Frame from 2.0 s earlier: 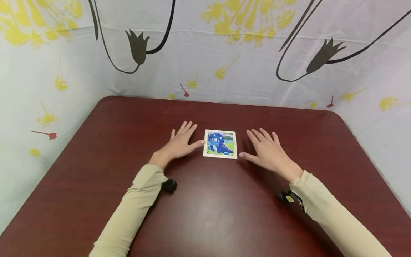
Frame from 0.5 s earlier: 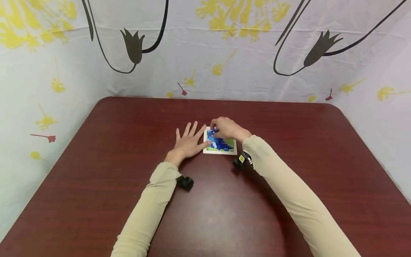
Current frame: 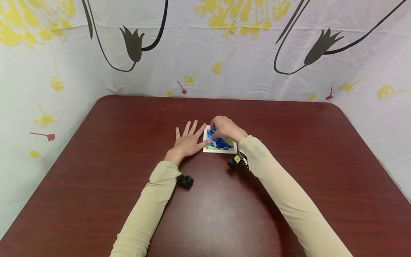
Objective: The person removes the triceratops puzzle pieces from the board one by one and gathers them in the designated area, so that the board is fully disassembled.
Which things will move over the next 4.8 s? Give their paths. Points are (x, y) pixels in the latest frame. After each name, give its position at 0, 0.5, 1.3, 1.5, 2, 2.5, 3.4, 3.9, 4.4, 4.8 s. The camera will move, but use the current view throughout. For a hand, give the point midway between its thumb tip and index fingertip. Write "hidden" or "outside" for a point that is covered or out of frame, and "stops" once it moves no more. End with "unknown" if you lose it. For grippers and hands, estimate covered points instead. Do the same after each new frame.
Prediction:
puzzle corner piece with blue frill and pale sky: (211, 132) (211, 131) (211, 131) (210, 132) (211, 131) (223, 123) (240, 131) stops
right hand: (214, 134) (215, 134) (215, 133) (215, 133) (217, 131) (229, 123) (247, 131) (244, 131) (244, 126) (227, 129)

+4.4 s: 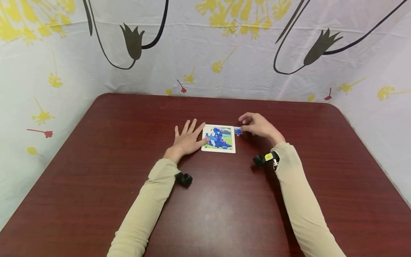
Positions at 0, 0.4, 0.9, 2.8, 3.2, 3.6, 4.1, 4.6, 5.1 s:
puzzle edge piece with blue head and horn: (218, 131) (218, 131) (218, 131) (218, 129) (218, 129) (232, 122) (248, 127) stops
right hand: (244, 125) (227, 128) (218, 132) (221, 130) (222, 129) (237, 124) (254, 127) stops

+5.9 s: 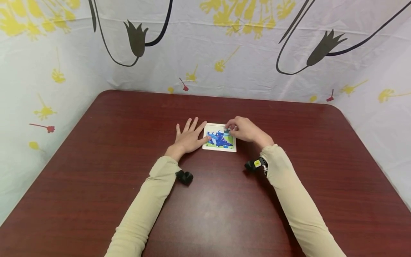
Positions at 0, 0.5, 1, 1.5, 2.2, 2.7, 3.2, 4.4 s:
puzzle corner piece with mountain scenery: (228, 131) (230, 129) (229, 129) (234, 124) (261, 121) (261, 123) (261, 129) (261, 132)
right hand: (232, 130) (230, 133) (232, 129) (239, 124) (267, 121) (268, 123) (267, 128) (268, 131)

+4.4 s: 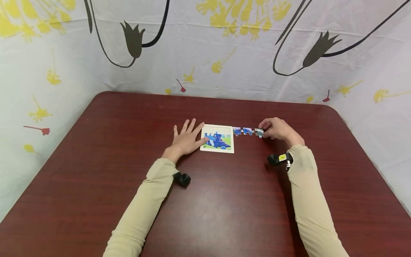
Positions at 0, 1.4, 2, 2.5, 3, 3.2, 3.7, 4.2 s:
puzzle edge piece with light blue snout: (209, 137) (209, 137) (209, 137) (210, 136) (209, 136) (210, 136) (220, 129) (243, 138)
right hand: (265, 132) (217, 137) (214, 138) (214, 138) (214, 136) (215, 136) (226, 130) (248, 137)

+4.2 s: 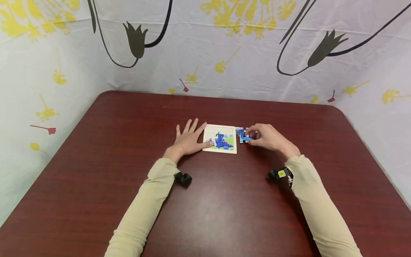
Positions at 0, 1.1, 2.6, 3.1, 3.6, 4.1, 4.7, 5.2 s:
dark blue puzzle piece with dinosaur body: (220, 138) (220, 138) (220, 138) (219, 136) (219, 135) (244, 129) (254, 139) (252, 140)
right hand: (251, 138) (247, 137) (226, 136) (225, 137) (225, 134) (249, 130) (260, 138) (258, 140)

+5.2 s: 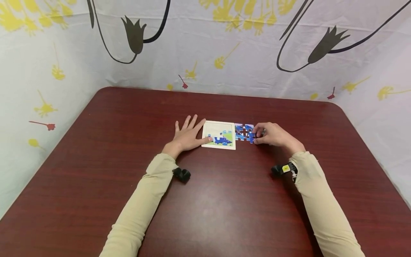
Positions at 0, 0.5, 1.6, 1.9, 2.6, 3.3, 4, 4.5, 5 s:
puzzle edge piece with green grass: (227, 136) (227, 136) (227, 135) (227, 134) (227, 134) (261, 133) (265, 138) stops
right hand: (258, 137) (258, 137) (233, 136) (234, 135) (234, 134) (268, 134) (272, 138) (271, 137) (241, 132)

